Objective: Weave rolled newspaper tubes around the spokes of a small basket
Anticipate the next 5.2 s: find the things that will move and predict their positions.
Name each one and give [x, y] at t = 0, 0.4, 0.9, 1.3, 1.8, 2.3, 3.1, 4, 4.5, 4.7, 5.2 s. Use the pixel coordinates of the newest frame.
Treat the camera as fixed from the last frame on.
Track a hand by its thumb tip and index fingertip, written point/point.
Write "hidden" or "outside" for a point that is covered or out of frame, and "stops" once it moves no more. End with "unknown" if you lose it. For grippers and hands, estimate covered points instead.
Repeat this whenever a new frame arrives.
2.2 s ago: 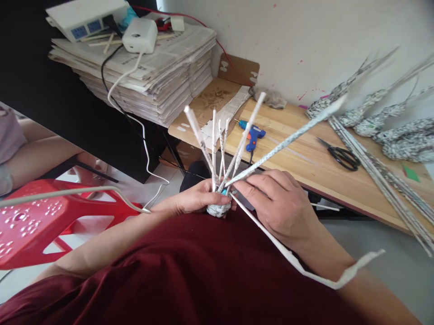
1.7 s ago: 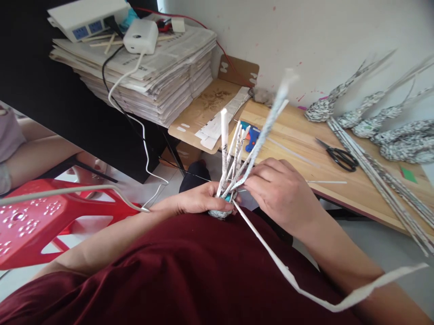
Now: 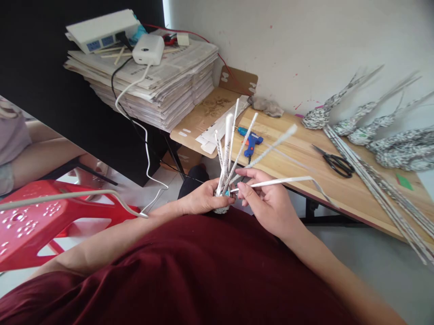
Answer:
left hand: [239, 203]/[235, 195] [236, 205]/[236, 196] [226, 195]/[236, 188] [227, 192]/[236, 187] [230, 192]/[238, 190] [235, 201]/[244, 195] [236, 197]/[243, 193] [240, 205]/[245, 200] [241, 206]/[242, 198] [243, 206]/[248, 198] [234, 189]/[239, 186]
right hand: [239, 185]/[235, 174] [238, 187]/[233, 192] [242, 191]/[235, 183] [240, 192]/[234, 187] [242, 194]/[232, 191] [260, 177]/[244, 182] [236, 196]/[237, 201] [236, 189]/[236, 191] [232, 191]/[231, 192] [232, 188]/[228, 187] [260, 183]/[254, 178]

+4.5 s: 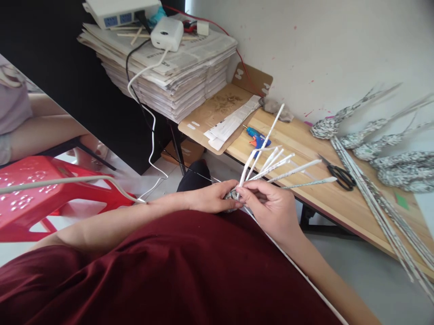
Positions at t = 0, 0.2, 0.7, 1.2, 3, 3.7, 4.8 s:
small woven newspaper basket with spokes: [232, 199] [232, 199] [233, 196] [235, 200] [243, 188] [245, 193] [244, 196]
left hand: [246, 206]/[246, 199] [248, 206]/[252, 199] [241, 189]/[245, 186] [244, 191]/[248, 184] [248, 184]/[250, 177] [250, 186]/[248, 173] [245, 187]/[247, 186]
right hand: [239, 190]/[237, 191] [240, 187]/[235, 186] [269, 185]/[263, 180] [241, 200]/[244, 191] [247, 195]/[256, 177] [240, 192]/[241, 180] [237, 196]/[238, 188]

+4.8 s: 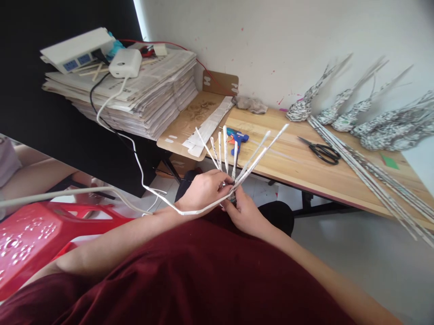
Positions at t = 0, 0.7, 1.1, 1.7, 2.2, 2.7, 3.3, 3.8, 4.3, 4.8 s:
left hand: [228, 186]/[230, 184] [225, 188]/[222, 189] [231, 194]/[228, 191] [225, 193]/[226, 191] [225, 190]/[224, 200] [171, 184]/[159, 116] [224, 190]/[226, 191] [222, 191]/[224, 192] [227, 191]/[221, 195] [225, 192]/[227, 195]

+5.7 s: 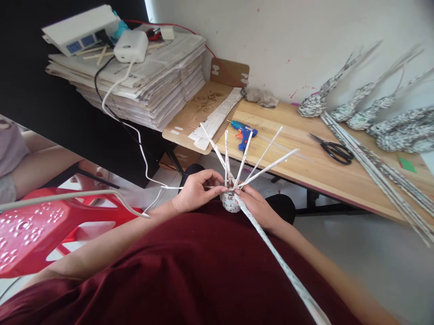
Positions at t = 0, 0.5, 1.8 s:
left hand: [228, 189]/[221, 185] [227, 198]/[229, 198] [228, 199]/[229, 198]
right hand: [233, 187]/[224, 186] [234, 194]/[224, 186] [232, 200]/[219, 196]

